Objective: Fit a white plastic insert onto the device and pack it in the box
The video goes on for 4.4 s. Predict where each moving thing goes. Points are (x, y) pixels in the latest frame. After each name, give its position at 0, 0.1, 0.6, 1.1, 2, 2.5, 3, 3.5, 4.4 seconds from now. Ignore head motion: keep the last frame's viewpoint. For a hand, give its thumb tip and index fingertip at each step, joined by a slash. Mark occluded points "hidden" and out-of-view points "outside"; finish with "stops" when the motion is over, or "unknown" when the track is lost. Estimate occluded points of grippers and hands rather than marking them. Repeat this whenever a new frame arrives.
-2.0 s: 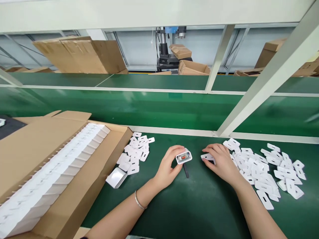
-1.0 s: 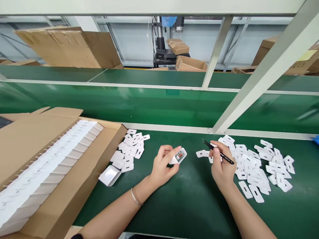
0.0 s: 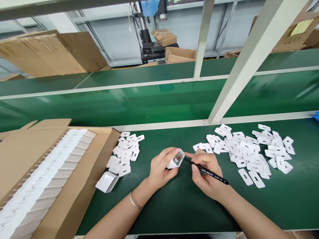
black tweezers: (206, 171) (206, 171) (205, 172) (204, 175) (208, 170) (207, 170) (201, 175) (199, 175) (210, 159)
right hand: (192, 165)/(195, 165) (193, 165)/(194, 165) (192, 165)/(192, 167) (191, 165)/(189, 170) (194, 163)/(195, 164) (193, 163)/(194, 164) (191, 164)/(188, 169) (190, 163)/(184, 165) (196, 155)/(198, 157)

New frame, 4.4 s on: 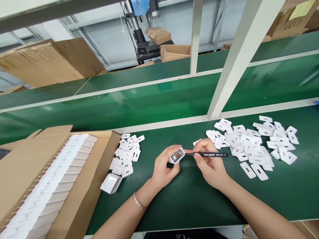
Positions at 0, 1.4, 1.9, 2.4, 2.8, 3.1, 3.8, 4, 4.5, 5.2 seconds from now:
white charger device: (177, 156) (165, 143) (169, 148) (178, 154) (177, 154) (176, 154) (178, 154) stops
black tweezers: (208, 155) (183, 139) stops
white slotted plastic insert: (197, 142) (200, 143) (195, 142) (178, 154) (177, 155) (176, 157) (178, 157) stops
left hand: (176, 159)/(181, 149) (167, 145)/(165, 141) (164, 146)/(171, 145) (171, 152)/(179, 150) (173, 151)/(179, 150) (169, 155)/(177, 150) (173, 156)/(182, 148) (174, 155)/(182, 147) (175, 155)/(182, 148) (175, 154)/(186, 151)
right hand: (195, 151)/(196, 153) (202, 144)/(200, 137) (194, 140)/(192, 140) (180, 151)/(181, 152) (180, 152)/(180, 149) (179, 152)/(177, 148) (181, 150)/(177, 147) (181, 149)/(178, 147) (181, 150)/(179, 149) (180, 151)/(178, 150)

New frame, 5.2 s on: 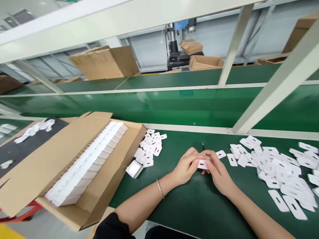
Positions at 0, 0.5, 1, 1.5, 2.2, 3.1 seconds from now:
white charger device: (203, 163) (202, 160) (204, 162) (197, 157) (110, 160) hidden
white slotted plastic insert: (202, 165) (202, 163) (204, 168) (196, 163) hidden hidden
left hand: (199, 159)/(208, 160) (201, 162)/(205, 155) (199, 163)/(208, 161) (191, 148)/(200, 142) (117, 162)/(114, 148) (78, 196)/(78, 194)
right hand: (204, 158)/(201, 157) (204, 158)/(201, 155) (203, 162)/(203, 158) (200, 164)/(200, 150) (218, 144)/(221, 137) (211, 148)/(214, 142)

